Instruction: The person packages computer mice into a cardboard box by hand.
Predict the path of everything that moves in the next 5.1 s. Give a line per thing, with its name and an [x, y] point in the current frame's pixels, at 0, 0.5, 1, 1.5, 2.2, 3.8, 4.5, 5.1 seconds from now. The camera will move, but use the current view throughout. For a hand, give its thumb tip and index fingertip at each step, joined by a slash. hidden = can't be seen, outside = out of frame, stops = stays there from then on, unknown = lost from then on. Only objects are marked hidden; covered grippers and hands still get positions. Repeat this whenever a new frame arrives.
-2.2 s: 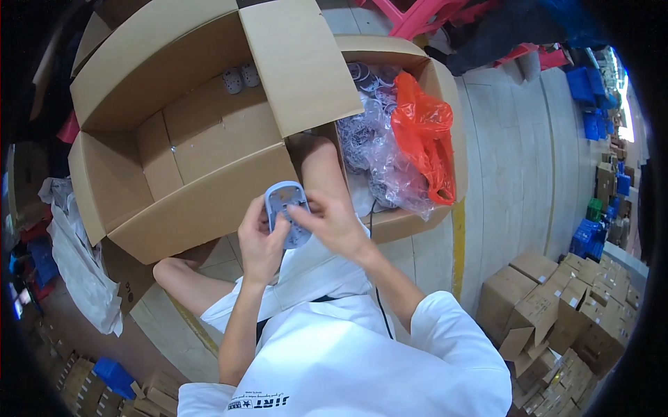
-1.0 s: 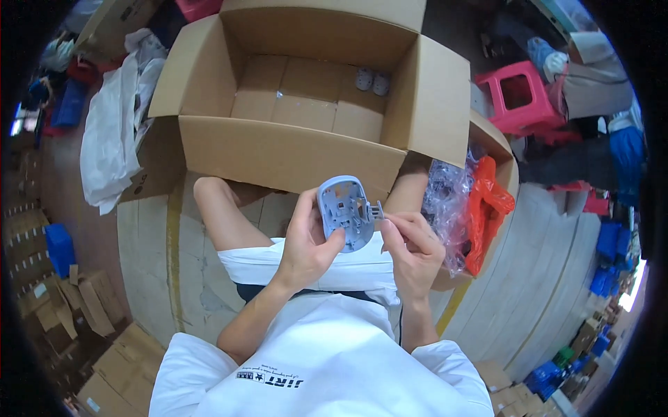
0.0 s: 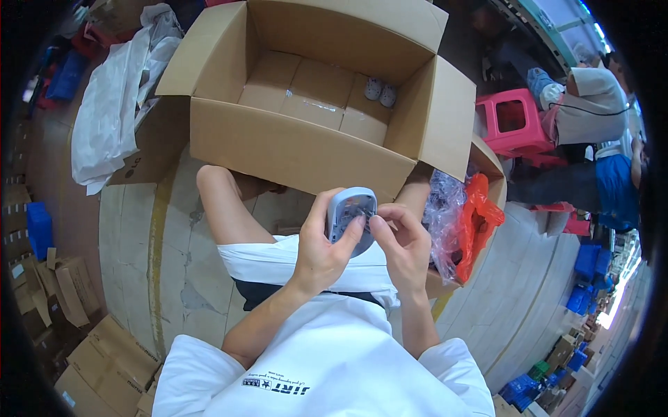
light blue mouse shell: [353, 220] [353, 218] [358, 219] [387, 216] [433, 199] [423, 214] [405, 213] [406, 218]
left hand: [362, 222]/[353, 197] [364, 217]/[363, 195] [366, 221]/[367, 194] [376, 221]/[382, 192] [403, 220]/[413, 188] [393, 229]/[405, 198] [378, 230]/[390, 197] [379, 233]/[394, 202]
right hand: [376, 220]/[375, 217] [375, 221]/[364, 215] [378, 224]/[370, 217] [457, 218]/[450, 218] [466, 220]/[476, 212] [469, 215]/[467, 212] [432, 239]/[432, 242] [447, 246]/[449, 243]

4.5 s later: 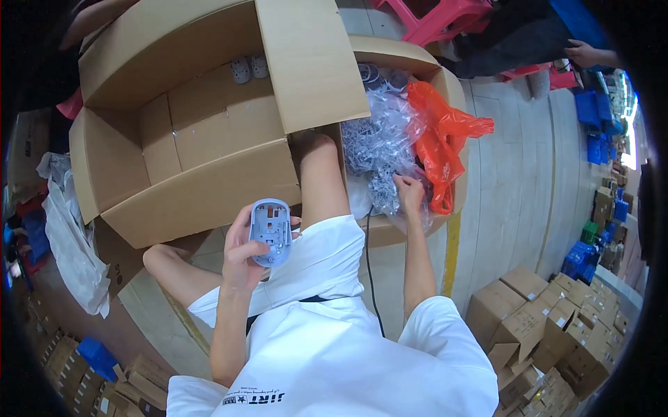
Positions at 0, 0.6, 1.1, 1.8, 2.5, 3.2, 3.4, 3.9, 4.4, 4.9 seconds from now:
light blue mouse shell: [270, 232] [283, 230] [274, 236] [209, 276] [213, 281] [216, 247] [214, 219] [209, 85] [222, 76] [222, 76]
small gray plastic insert: hidden [416, 178] [364, 198] [248, 248] [236, 274] hidden hidden hidden hidden hidden
left hand: [266, 255]/[272, 202] [277, 251]/[283, 202] [274, 253]/[279, 204] [229, 294]/[216, 227] [235, 309]/[219, 238] [240, 244]/[225, 212] [237, 221]/[225, 184] [222, 81]/[215, 76] [210, 104]/[210, 111] [176, 120]/[178, 122]
right hand: [396, 179]/[399, 180] [415, 179]/[417, 174] [366, 192]/[370, 178] [261, 257]/[249, 251] [253, 277]/[237, 280] [241, 233]/[231, 230] [238, 206]/[230, 201] [320, 163]/[316, 155] [360, 157]/[358, 154] [394, 94]/[400, 92]

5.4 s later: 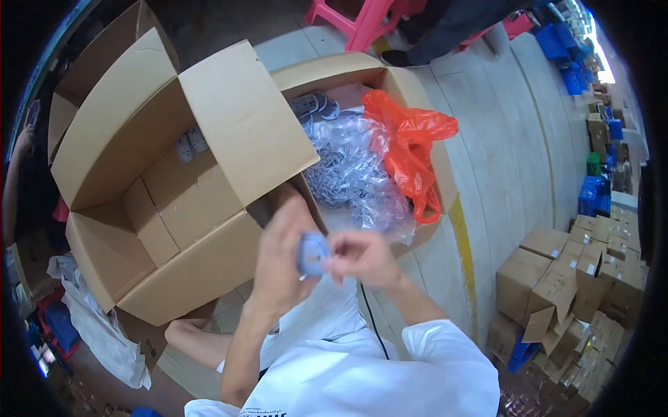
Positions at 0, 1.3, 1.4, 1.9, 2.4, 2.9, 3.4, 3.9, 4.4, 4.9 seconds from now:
light blue mouse shell: [314, 255] [258, 297] [259, 300] [255, 304] [236, 340] [210, 366] [222, 372] [220, 361] [224, 359] [226, 360]
small metal wire spring: hidden hidden hidden hidden hidden [218, 351] [232, 363] [232, 355] [229, 353] hidden
left hand: [311, 265]/[301, 225] [278, 300]/[262, 279] [278, 306]/[263, 283] [269, 305]/[259, 281] [246, 341]/[238, 310] [211, 366]/[198, 345] [225, 377]/[213, 349] [242, 383]/[204, 345] [246, 376]/[212, 348] [227, 362]/[205, 347]
right hand: [332, 252]/[331, 248] [398, 110]/[390, 109] [394, 109]/[386, 108] [410, 131]/[406, 126] [351, 214]/[345, 205] [225, 349]/[224, 349] [235, 360]/[232, 357] [237, 354]/[238, 355] [235, 358]/[236, 355] [235, 357]/[232, 350]

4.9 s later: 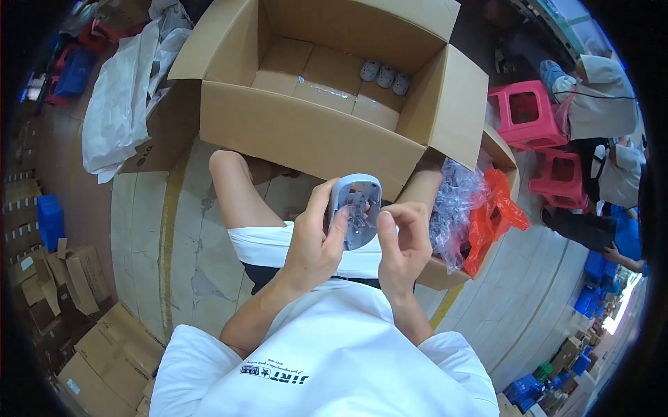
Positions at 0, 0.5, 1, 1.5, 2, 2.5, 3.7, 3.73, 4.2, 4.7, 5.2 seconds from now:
light blue mouse shell: [355, 212] [357, 216] [358, 215] [372, 197] [390, 188] [390, 197] [360, 214] [360, 214] [364, 215] [365, 211] [370, 210]
left hand: [348, 215]/[349, 184] [349, 219]/[352, 188] [346, 217]/[352, 185] [368, 197]/[373, 173] [386, 188]/[390, 168] [385, 197]/[390, 176] [366, 220]/[359, 190] [366, 220]/[359, 191] [373, 217]/[368, 195] [377, 211]/[376, 192] [375, 216]/[378, 188]
right hand: [373, 216]/[378, 208] [361, 220]/[364, 203] [362, 220]/[366, 204] [443, 191]/[441, 185] [439, 187]/[440, 186] [467, 195]/[463, 194] [383, 224]/[386, 225] [382, 224]/[385, 226] [388, 215]/[387, 218] [386, 216]/[374, 216] [386, 221]/[376, 215]

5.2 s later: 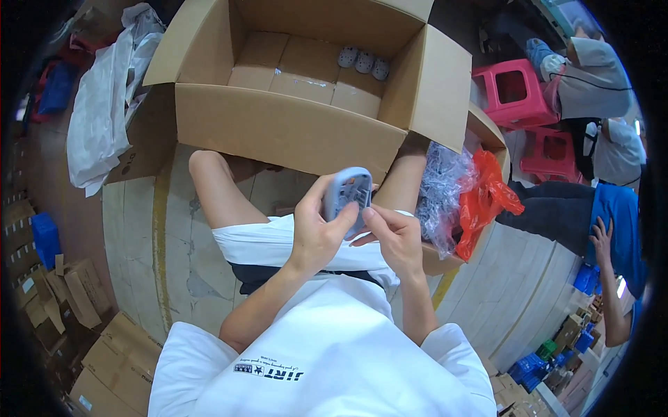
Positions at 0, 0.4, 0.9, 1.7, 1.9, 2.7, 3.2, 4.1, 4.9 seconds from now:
light blue mouse shell: [349, 202] [358, 205] [347, 202] [367, 201] [365, 196] [363, 194] [362, 193] [367, 209] [366, 202]
left hand: [354, 208]/[355, 179] [349, 226]/[363, 184] [345, 225]/[357, 178] [363, 223]/[379, 182] [356, 220]/[376, 178] unknown
right hand: [366, 213]/[356, 207] [365, 212]/[359, 212] [370, 216]/[355, 219] [437, 216]/[438, 209] [431, 211]/[435, 205] [429, 207]/[430, 208] [442, 214]/[440, 212] [375, 229]/[369, 219] [379, 197]/[377, 192]

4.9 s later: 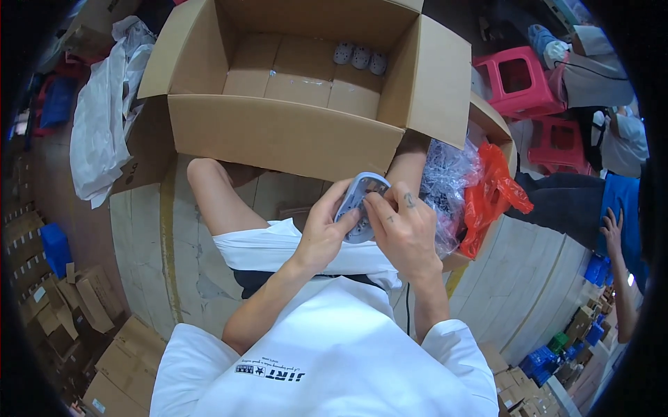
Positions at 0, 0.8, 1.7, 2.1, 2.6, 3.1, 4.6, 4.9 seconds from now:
light blue mouse shell: [361, 206] [331, 54] [325, 50] stops
light blue mouse shell: hidden hidden [456, 126] [464, 136] [417, 168] [353, 199] [281, 215] [287, 227]
left hand: [361, 220]/[363, 186] [331, 47]/[333, 49] [304, 62]/[298, 58] [295, 69]/[293, 67] [398, 169]/[395, 152] [354, 201]/[358, 192] [274, 193]/[291, 185] [280, 205]/[303, 197]
right hand: [373, 202]/[371, 198] [416, 190]/[412, 193] [464, 130]/[468, 133] [465, 140]/[463, 146] [425, 186]/[425, 185] [495, 205]/[497, 203] [325, 209]/[316, 202] [352, 210]/[348, 210]

